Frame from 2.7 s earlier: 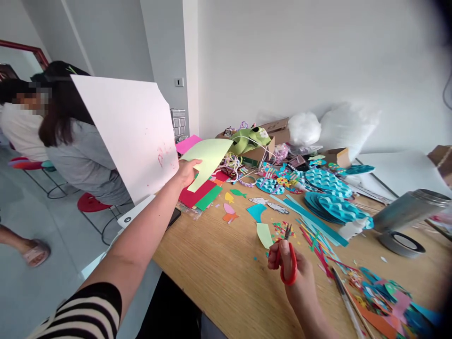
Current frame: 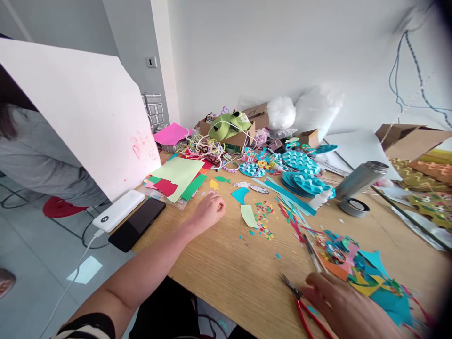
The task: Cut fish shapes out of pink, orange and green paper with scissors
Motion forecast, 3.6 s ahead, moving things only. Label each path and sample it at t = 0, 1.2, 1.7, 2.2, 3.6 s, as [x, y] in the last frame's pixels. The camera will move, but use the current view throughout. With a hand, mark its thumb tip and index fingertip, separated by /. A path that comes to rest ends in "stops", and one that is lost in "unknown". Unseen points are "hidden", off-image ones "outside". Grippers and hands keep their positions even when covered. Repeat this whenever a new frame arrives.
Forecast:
red-handled scissors: [302, 307] [302, 307] [304, 304] [303, 290] [305, 291]
small light green paper piece: [249, 216] [250, 218] [242, 207] [242, 209] [212, 179]
left hand: [222, 206]/[225, 210] [246, 215]/[241, 215] [238, 206]/[233, 206] [238, 209]/[234, 208] [210, 183]/[207, 183]
right hand: [302, 280]/[309, 293] [260, 218]/[260, 229] [320, 313]/[303, 300] [311, 291]/[304, 292] [312, 288]/[315, 296]

